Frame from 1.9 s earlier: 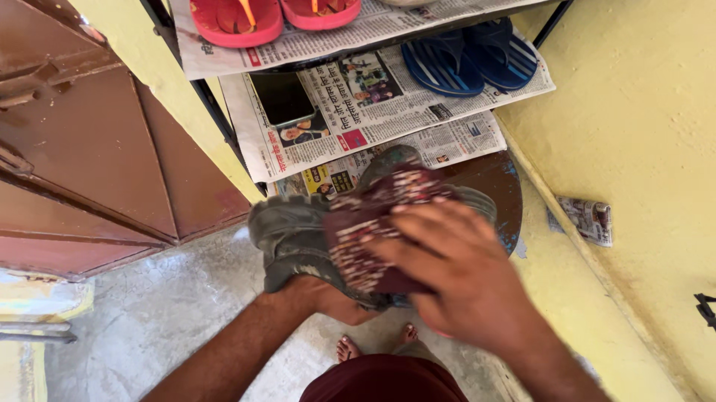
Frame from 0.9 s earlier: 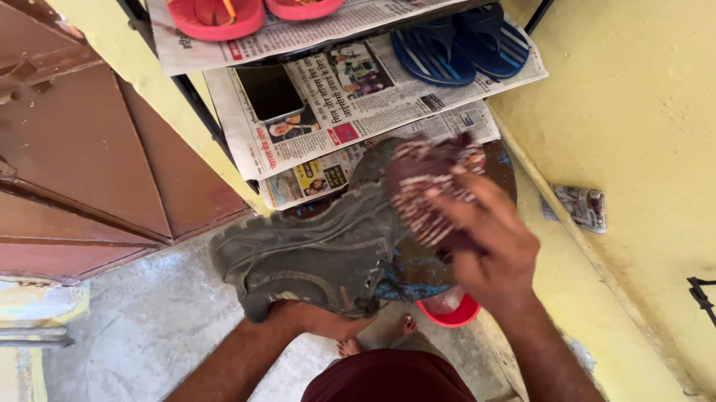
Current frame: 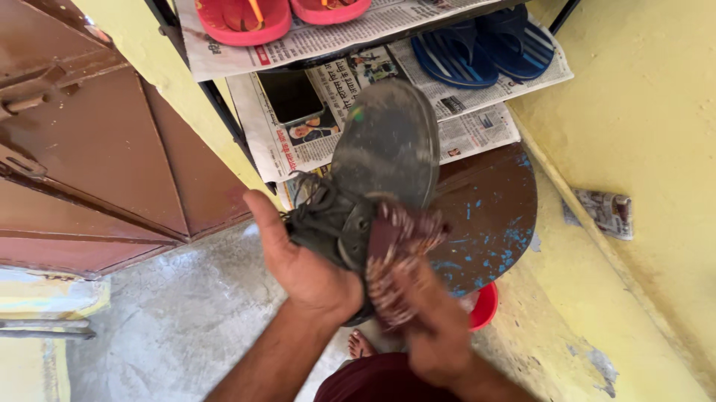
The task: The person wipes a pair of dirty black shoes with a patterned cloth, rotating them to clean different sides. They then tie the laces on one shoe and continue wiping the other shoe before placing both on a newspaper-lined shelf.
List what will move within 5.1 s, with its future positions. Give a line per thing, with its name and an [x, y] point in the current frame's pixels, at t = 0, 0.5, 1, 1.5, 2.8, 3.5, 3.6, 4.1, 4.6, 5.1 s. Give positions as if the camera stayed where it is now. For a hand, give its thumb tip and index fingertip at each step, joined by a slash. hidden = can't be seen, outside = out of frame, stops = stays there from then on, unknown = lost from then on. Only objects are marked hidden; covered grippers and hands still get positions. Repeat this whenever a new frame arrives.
black lace-up shoe: [369, 190] [374, 173] [392, 189] [481, 224] [567, 222] [528, 208] [525, 201] [504, 217] [469, 274] [407, 292]
maroon patterned cloth: [401, 257] [414, 245] [445, 203] [525, 285] [678, 291] [596, 213] [571, 264] [576, 263] [654, 198] [551, 246]
left hand: [248, 196]/[356, 158] [242, 188]/[337, 138] [272, 191]/[345, 141] [356, 202]/[446, 172] [456, 219]/[538, 171] [486, 259]/[529, 218] [485, 266]/[527, 230] [534, 311]/[528, 247] [541, 350]/[534, 300] [518, 334]/[515, 290]
right hand: [412, 295]/[404, 255] [422, 305]/[404, 267] [465, 265]/[455, 221] [557, 324]/[542, 289] [667, 355]/[691, 308] [580, 279]/[581, 249] [573, 303]/[562, 281] [598, 290]/[605, 254] [618, 258]/[600, 238] [523, 323]/[485, 296]

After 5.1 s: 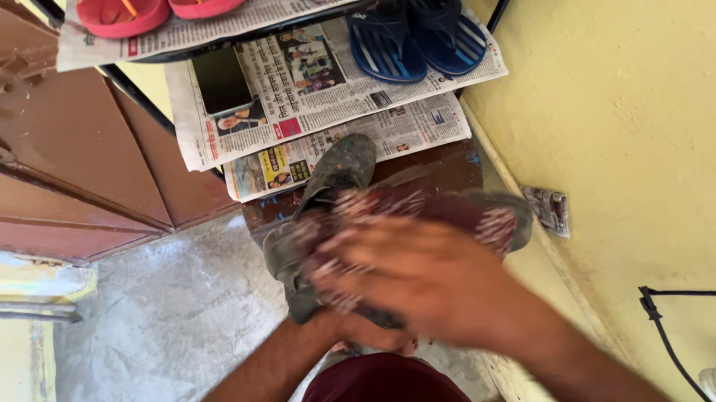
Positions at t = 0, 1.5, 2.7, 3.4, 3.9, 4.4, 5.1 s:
black lace-up shoe: [308, 274] [426, 215] [429, 221] [454, 221] [447, 224] [463, 167] [395, 189]
maroon patterned cloth: [403, 223] [485, 262] [487, 268] [445, 164] [449, 171] [456, 207] [435, 157]
left hand: [409, 312]/[416, 271] [393, 179]/[420, 177] [417, 286]/[420, 260] [449, 227]/[468, 230] [437, 199]/[458, 198] [410, 164]/[427, 163] [383, 156]/[405, 149]
right hand: [377, 297]/[328, 270] [508, 262]/[514, 239] [520, 261]/[515, 244] [448, 174]/[442, 157] [460, 194]/[451, 167] [442, 250]/[436, 217] [434, 196]/[426, 153]

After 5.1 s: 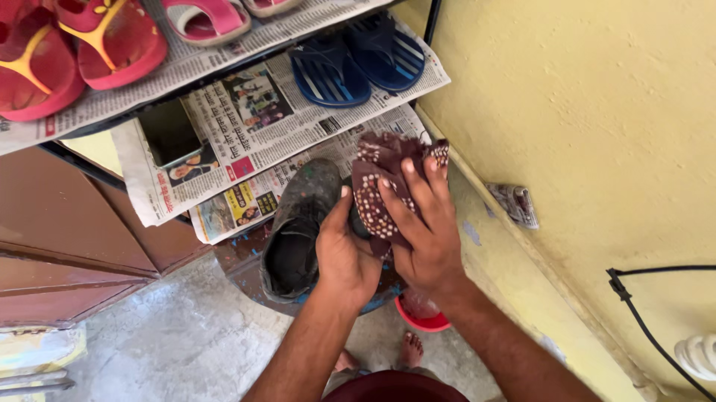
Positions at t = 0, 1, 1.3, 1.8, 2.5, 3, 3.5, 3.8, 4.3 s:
black lace-up shoe: [360, 218] [350, 189] [347, 210] [354, 223] [335, 211] [344, 225] [341, 246] [339, 276] [356, 275]
maroon patterned cloth: [392, 184] [377, 198] [396, 218] [428, 217] [370, 222] [418, 228] [399, 239] [374, 238] [435, 223]
left hand: [344, 187]/[365, 178] [331, 198]/[351, 198] [314, 202]/[333, 195] [303, 215]/[325, 205] [303, 218]/[327, 208] [299, 223]/[319, 213] [296, 246]/[320, 226] [318, 258]/[339, 241] [318, 270]/[336, 272]
right hand: [397, 221]/[380, 183] [364, 244]/[357, 204] [393, 255]/[390, 220] [422, 232]/[425, 216] [373, 275]/[358, 247] [423, 272]/[419, 240] [418, 273]/[411, 255] [404, 287]/[391, 255] [452, 243]/[446, 217]

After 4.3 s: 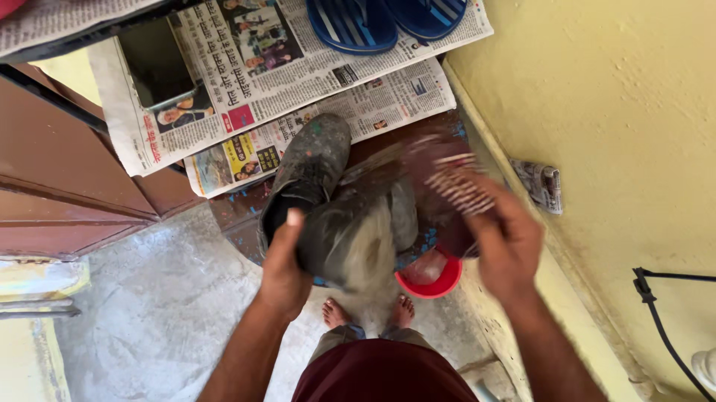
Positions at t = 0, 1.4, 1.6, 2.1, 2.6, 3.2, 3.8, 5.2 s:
black lace-up shoe: [356, 237] [392, 243] [361, 246] [364, 242] [353, 236] [323, 256] [295, 244] [413, 230]
maroon patterned cloth: [450, 190] [395, 289] [469, 216] [418, 155] [413, 164] stops
left hand: [315, 228]/[334, 231] [347, 244]/[332, 268] [376, 300]/[339, 296] [355, 324]/[320, 310] [342, 318]/[322, 293] [285, 241]/[282, 235] [175, 211]/[247, 191] [350, 173]/[411, 179]
right hand: [464, 214]/[463, 184] [408, 315]/[385, 280] [514, 213]/[502, 197] [428, 190]/[418, 162] [383, 271]/[345, 263] [361, 260]/[352, 258] [345, 284]/[343, 266] [445, 279]/[421, 263]

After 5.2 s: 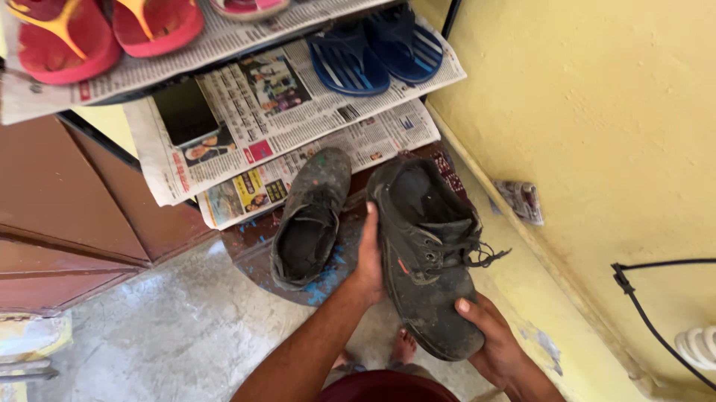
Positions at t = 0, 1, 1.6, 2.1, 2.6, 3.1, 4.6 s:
black lace-up shoe: [431, 255] [402, 161] [401, 161] [408, 210] [411, 230] [408, 230] [408, 236]
left hand: [370, 204]/[424, 208] [317, 237]/[277, 184] [331, 251]/[292, 198] [381, 227]/[378, 204] [410, 218]/[417, 209] [409, 216]/[417, 210] [396, 211]/[395, 198]
right hand: [465, 300]/[438, 287] [424, 169]/[417, 172] [420, 156]/[411, 156] [435, 233]/[428, 219] [427, 252]/[437, 239] [426, 230]/[433, 214] [444, 227]/[435, 222]

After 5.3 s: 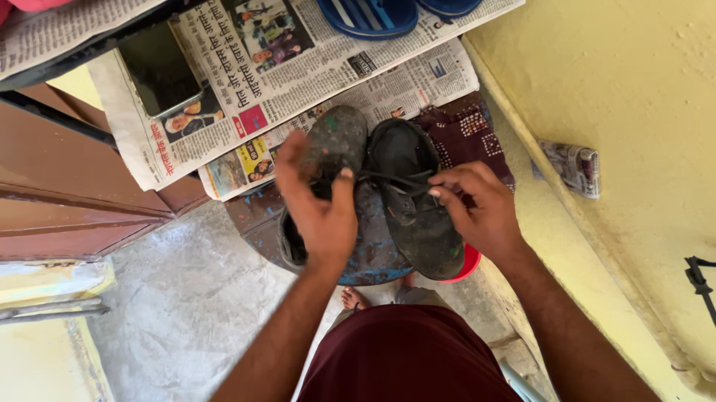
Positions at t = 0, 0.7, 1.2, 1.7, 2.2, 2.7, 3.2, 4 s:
black lace-up shoe: [416, 201] [416, 202] [415, 200] [414, 197] [417, 213] [421, 220] [422, 208] [413, 203]
left hand: [346, 179]/[314, 142] [392, 191]/[388, 182] [382, 221]/[384, 210] [376, 209]/[382, 205] [420, 195]/[417, 201] [450, 190]/[432, 171] [438, 132]/[425, 168] [405, 174]/[416, 170]
right hand: [437, 194]/[436, 181] [453, 195]/[452, 189] [460, 185]/[447, 173] [484, 156]/[463, 162] [490, 156]/[470, 182] [432, 115]/[439, 159] [461, 182]/[456, 181] [428, 213]/[420, 199]

